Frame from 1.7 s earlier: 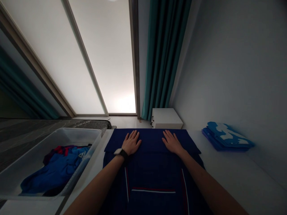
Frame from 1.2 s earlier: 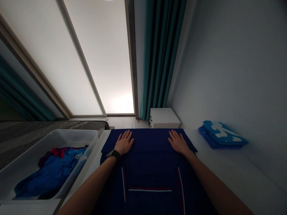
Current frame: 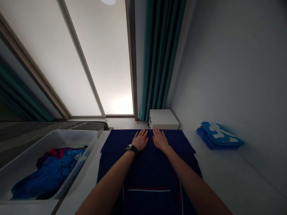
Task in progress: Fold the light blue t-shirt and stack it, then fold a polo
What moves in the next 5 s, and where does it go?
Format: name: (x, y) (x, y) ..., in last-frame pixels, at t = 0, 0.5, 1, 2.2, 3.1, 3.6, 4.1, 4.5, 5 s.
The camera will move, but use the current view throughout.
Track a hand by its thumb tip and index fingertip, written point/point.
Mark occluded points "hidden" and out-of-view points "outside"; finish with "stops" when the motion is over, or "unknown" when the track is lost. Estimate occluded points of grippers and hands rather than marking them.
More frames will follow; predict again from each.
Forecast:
left hand: (147, 137)/(147, 131) (149, 139)/(149, 132) (149, 139)/(148, 132) (111, 131)/(113, 131) (117, 133)/(117, 132) (117, 133)/(117, 133) (117, 133)/(117, 133) (117, 132)/(117, 132) (110, 127)/(110, 127)
right hand: (153, 137)/(153, 130) (158, 136)/(160, 130) (172, 137)/(175, 131) (173, 138)/(174, 132) (173, 137)/(174, 131) (180, 132)/(179, 129) (181, 130)/(180, 130) (181, 131)/(180, 130) (187, 129)/(185, 129)

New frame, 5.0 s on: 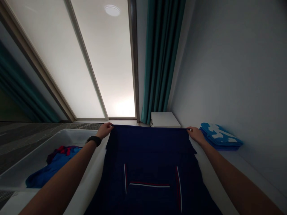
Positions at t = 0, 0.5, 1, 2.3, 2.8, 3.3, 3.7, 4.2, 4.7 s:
navy blue polo shirt: (150, 170) (150, 175) (152, 198) (152, 191) (152, 190) (151, 192) (153, 185) (157, 178) (159, 180)
left hand: (114, 127)/(113, 127) (107, 128)/(107, 128) (95, 157)/(94, 154) (94, 175)/(95, 171) (94, 176)/(95, 174) (96, 175)/(96, 173) (100, 171)/(101, 168) (105, 167)/(107, 166) (105, 168)/(107, 166)
right hand: (187, 130)/(185, 130) (195, 130)/(192, 128) (212, 158)/(210, 157) (210, 180)/(205, 171) (208, 180)/(204, 172) (176, 178)/(178, 164) (176, 171)/(178, 158) (178, 165)/(179, 153) (166, 163)/(168, 150)

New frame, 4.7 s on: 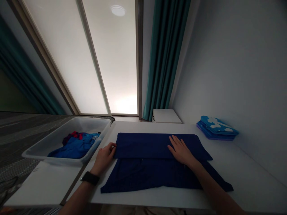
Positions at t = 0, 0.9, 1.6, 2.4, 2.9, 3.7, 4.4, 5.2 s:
left hand: (115, 148)/(116, 147) (113, 144)/(115, 143) (119, 131)/(120, 131) (118, 132)/(120, 132) (118, 132)/(120, 132) (120, 135)/(121, 132) (119, 135)/(120, 131) (135, 144)/(134, 136)
right hand: (168, 146)/(169, 138) (120, 148)/(119, 143) (121, 147)/(119, 147) (119, 159)/(115, 159) (119, 158)/(118, 160) (121, 156)/(122, 145) (131, 145)/(132, 137) (142, 144)/(143, 137)

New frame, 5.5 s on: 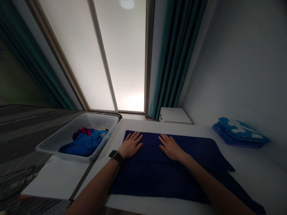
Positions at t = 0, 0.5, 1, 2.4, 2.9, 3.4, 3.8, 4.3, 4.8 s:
left hand: (142, 144)/(143, 135) (158, 146)/(157, 136) (166, 151)/(165, 141) (220, 157)/(214, 145) (220, 159)/(213, 147) (220, 158)/(212, 146) (218, 158)/(211, 146) (218, 159)/(212, 146) (215, 156)/(205, 143)
right hand: (159, 145)/(158, 137) (171, 146)/(169, 138) (172, 146)/(170, 138) (212, 139)/(211, 142) (212, 137)/(210, 140) (213, 136)/(211, 136) (211, 140)/(210, 136) (212, 140)/(211, 136) (205, 142)/(201, 135)

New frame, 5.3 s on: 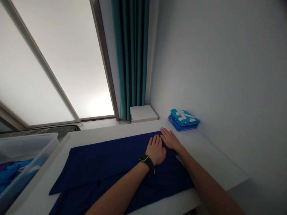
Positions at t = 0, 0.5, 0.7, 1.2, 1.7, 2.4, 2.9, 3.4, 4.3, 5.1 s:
navy blue polo shirt: (126, 169) (127, 169) (126, 169) (127, 169) (129, 167) (133, 167) (132, 166) (131, 165) (130, 167) (133, 164)
left hand: (165, 148)/(161, 137) (157, 145)/(155, 137) (156, 145)/(155, 136) (156, 145)/(154, 136) (151, 145)/(148, 137) (106, 151)/(109, 142) (107, 147)/(110, 139) (121, 150)/(121, 140) (114, 149)/(114, 141) unknown
right hand: (162, 136)/(160, 129) (161, 136)/(160, 130) (161, 136)/(160, 130) (156, 139)/(154, 132) (155, 139)/(155, 132) (155, 140)/(156, 132) (152, 139)/(152, 132) (126, 147)/(127, 138) unknown

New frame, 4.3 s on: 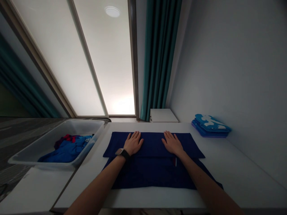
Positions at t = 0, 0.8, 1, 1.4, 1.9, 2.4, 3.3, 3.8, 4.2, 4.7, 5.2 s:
navy blue polo shirt: (153, 158) (155, 157) (154, 156) (154, 157) (151, 153) stops

